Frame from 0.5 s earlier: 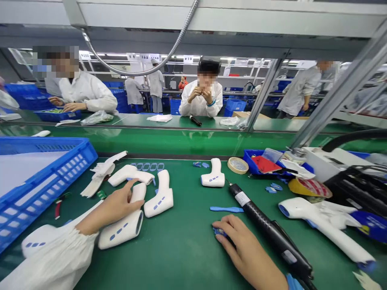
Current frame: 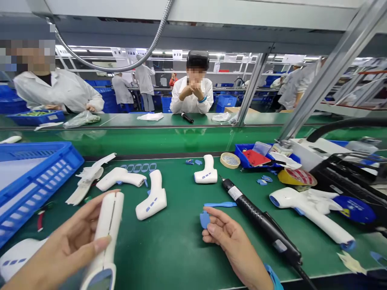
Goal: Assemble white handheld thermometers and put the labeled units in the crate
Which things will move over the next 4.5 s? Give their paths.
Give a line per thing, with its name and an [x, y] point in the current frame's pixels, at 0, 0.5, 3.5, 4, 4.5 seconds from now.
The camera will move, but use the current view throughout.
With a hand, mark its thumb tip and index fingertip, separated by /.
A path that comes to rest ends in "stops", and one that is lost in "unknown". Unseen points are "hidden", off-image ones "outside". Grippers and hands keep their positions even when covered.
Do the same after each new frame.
small blue battery cover: [205, 219] hidden [112, 206] stops
white thermometer body with wired display: [106, 240] [92, 272] hidden hidden [156, 248]
empty white thermometer half shell: hidden hidden hidden [225, 221] [184, 195]
left hand: [112, 229]/[107, 196] [111, 252]/[118, 214] unknown
right hand: [209, 221]/[204, 208] [161, 236]/[152, 213] unknown

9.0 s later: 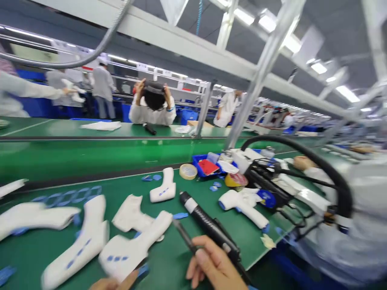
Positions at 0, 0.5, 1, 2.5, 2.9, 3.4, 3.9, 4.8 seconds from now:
white thermometer body with wired display: hidden hidden [145, 241] [140, 249] stops
black metal tweezers: [186, 238] [175, 244] [162, 252] [167, 252] [174, 247] [174, 247] [173, 248] [177, 243]

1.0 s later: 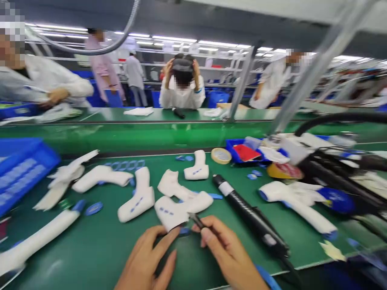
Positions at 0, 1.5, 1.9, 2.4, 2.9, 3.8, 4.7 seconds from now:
black metal tweezers: [198, 222] [204, 223] [211, 221] [210, 221] [209, 221] [213, 219] [211, 218]
left hand: [168, 256]/[176, 233] [164, 250]/[175, 233] [165, 250]/[175, 233] [165, 249]/[175, 231] [165, 252]/[175, 232] stops
right hand: [201, 228]/[193, 233] [191, 236]/[180, 236] [189, 234]/[181, 233] [190, 232]/[180, 234] [190, 232]/[179, 235] [186, 230]/[178, 235] [186, 229]/[179, 235]

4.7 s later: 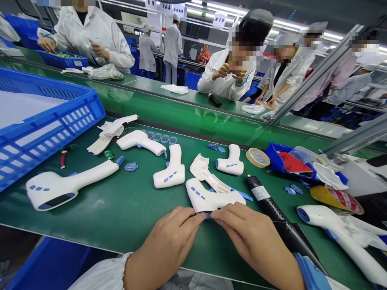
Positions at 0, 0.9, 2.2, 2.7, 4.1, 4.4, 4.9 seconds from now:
black metal tweezers: [257, 217] [254, 219] [250, 216] stops

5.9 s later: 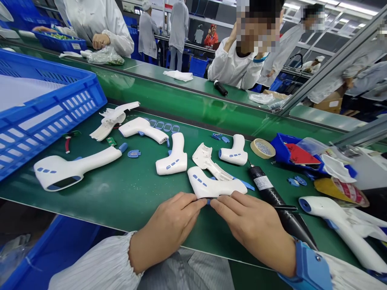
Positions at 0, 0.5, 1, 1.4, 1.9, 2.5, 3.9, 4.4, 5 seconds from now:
white thermometer body with wired display: [213, 187] [211, 185] [213, 184] [214, 184] [216, 184] [221, 187] [204, 158] [196, 156] [197, 158]
black metal tweezers: [254, 204] [246, 198] [256, 205] [262, 210] [265, 213] [319, 240] [294, 235] stops
left hand: [196, 212]/[207, 201] [196, 212]/[208, 201] [208, 203]/[210, 206] [210, 201]/[209, 209] [209, 200]/[209, 207] [212, 200]/[207, 206] [205, 185]/[206, 172] [202, 182]/[209, 176] [206, 186]/[210, 176]
right hand: [226, 205]/[214, 204] [218, 200]/[214, 207] [220, 202]/[214, 208] [221, 202]/[215, 209] [220, 203]/[215, 209] [248, 213]/[238, 208] [212, 188]/[206, 172] [206, 196]/[205, 176] [204, 196]/[205, 178]

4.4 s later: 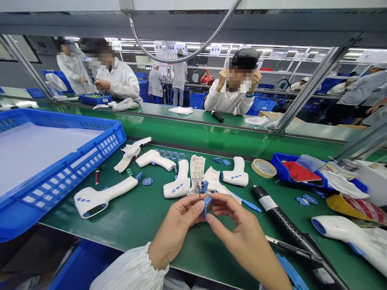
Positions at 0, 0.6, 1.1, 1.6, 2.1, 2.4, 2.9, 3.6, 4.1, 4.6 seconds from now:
white thermometer body with wired display: [198, 180] [200, 182] [204, 183] [203, 183] [203, 183] [201, 183] [199, 183] [197, 182] [190, 182] [187, 187]
left hand: [205, 202]/[211, 197] [209, 205]/[212, 197] [212, 209]/[214, 199] [210, 207]/[212, 198] [210, 207]/[211, 197] [210, 208]/[211, 198] [209, 206]/[209, 199] [209, 206]/[211, 198] [205, 201]/[208, 196] [190, 193]/[200, 190]
right hand: [210, 215]/[208, 197] [209, 215]/[208, 199] [211, 216]/[206, 200] [210, 215]/[205, 199] [212, 215]/[206, 199] [210, 212]/[206, 200] [211, 209]/[205, 198] [207, 212]/[206, 200] [206, 212]/[206, 199] [232, 215]/[232, 204]

